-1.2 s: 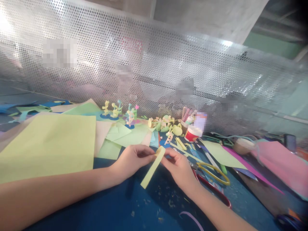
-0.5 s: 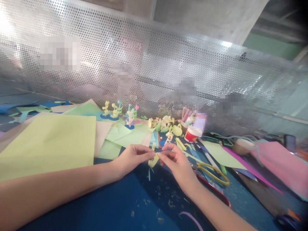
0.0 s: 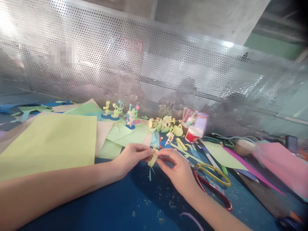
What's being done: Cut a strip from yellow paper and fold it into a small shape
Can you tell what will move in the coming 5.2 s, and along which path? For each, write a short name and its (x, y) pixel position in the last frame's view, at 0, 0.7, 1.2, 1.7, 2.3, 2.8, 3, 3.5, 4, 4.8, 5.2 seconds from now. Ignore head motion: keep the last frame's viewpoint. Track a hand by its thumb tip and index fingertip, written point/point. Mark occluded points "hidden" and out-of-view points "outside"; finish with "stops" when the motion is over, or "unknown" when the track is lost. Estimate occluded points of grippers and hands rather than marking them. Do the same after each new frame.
yellow paper strip: (153, 159) (160, 160) (153, 161) (163, 158) (164, 160) (161, 163) (156, 157) (159, 148) (158, 155) (155, 163) (169, 169)
left hand: (155, 151)/(155, 156) (158, 156)/(159, 155) (157, 158)/(157, 159) (157, 159)/(158, 163) (158, 159)/(158, 161) (156, 155)/(156, 157) (156, 155)/(155, 156) (156, 157)/(157, 158) stops
right hand: (159, 159)/(156, 155) (159, 157)/(162, 155) (159, 156)/(158, 155) (160, 154)/(160, 153) (160, 155)/(163, 155) (159, 158)/(161, 159) (159, 158)/(155, 156) (159, 156)/(157, 155) (160, 154)/(158, 157) (159, 160)/(158, 160) (158, 157)/(160, 157)

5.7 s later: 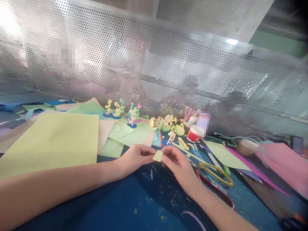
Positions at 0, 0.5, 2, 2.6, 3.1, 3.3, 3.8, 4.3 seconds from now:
yellow paper strip: (158, 157) (166, 143) (159, 153) (157, 157) (157, 167) (154, 162) (156, 150) (157, 147)
left hand: (160, 158)/(161, 159) (159, 158)/(160, 161) (158, 158)/(160, 161) (158, 153)/(157, 156) (157, 151)/(157, 155) (157, 151)/(157, 155) (157, 154)/(158, 156) (159, 156)/(158, 157)
right hand: (161, 155)/(162, 156) (161, 153)/(162, 158) (162, 156)/(160, 158) (163, 152)/(159, 150) (161, 159)/(158, 158) (161, 158)/(160, 157) (161, 156)/(162, 155) (161, 155)/(164, 147)

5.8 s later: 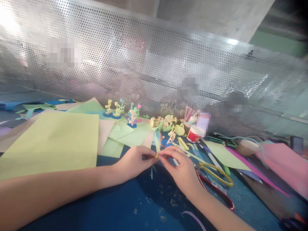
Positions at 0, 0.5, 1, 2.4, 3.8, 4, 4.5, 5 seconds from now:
left hand: (158, 159)/(160, 163) (156, 159)/(159, 159) (158, 156)/(159, 160) (157, 152)/(157, 152) (160, 159)/(159, 158) (160, 160)/(160, 160) (159, 157)/(161, 159) (158, 158)/(160, 161)

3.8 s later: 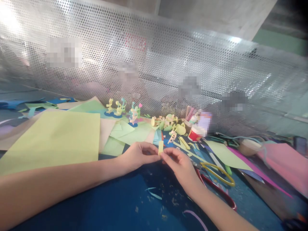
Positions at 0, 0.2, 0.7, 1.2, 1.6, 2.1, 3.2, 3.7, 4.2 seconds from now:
left hand: (161, 158)/(161, 157) (162, 159)/(162, 159) (160, 156)/(163, 158) (159, 157)/(161, 160) (160, 156)/(160, 159) (158, 155)/(162, 157) (157, 149)/(156, 150) stops
right hand: (162, 152)/(161, 156) (162, 152)/(161, 156) (163, 152)/(163, 157) (165, 154)/(164, 153) (165, 154)/(163, 153) (165, 153)/(163, 153) (162, 158)/(161, 152) (161, 156)/(165, 154) (161, 156)/(168, 155)

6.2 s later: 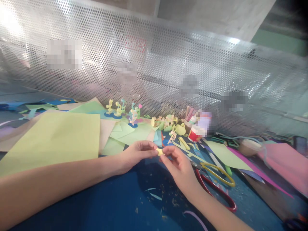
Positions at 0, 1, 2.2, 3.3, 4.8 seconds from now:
right hand: (162, 155)/(163, 153) (160, 157)/(160, 156) (159, 157)/(160, 158) (161, 158)/(163, 162) (163, 156)/(162, 156)

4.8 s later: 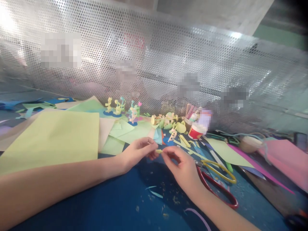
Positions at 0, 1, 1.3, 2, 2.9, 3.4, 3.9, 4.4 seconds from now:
left hand: (159, 146)/(157, 149) (159, 155)/(158, 147) (160, 153)/(161, 148) (160, 157)/(162, 150) (160, 156)/(159, 150) (161, 161)/(160, 153) (160, 155)/(160, 147) (159, 158)/(159, 150)
right hand: (164, 154)/(162, 154) (164, 152)/(163, 149) (163, 153)/(162, 152) (166, 157)/(164, 156) (165, 156)/(164, 156) (166, 160)/(166, 162) (166, 154)/(165, 152) (165, 156)/(164, 155)

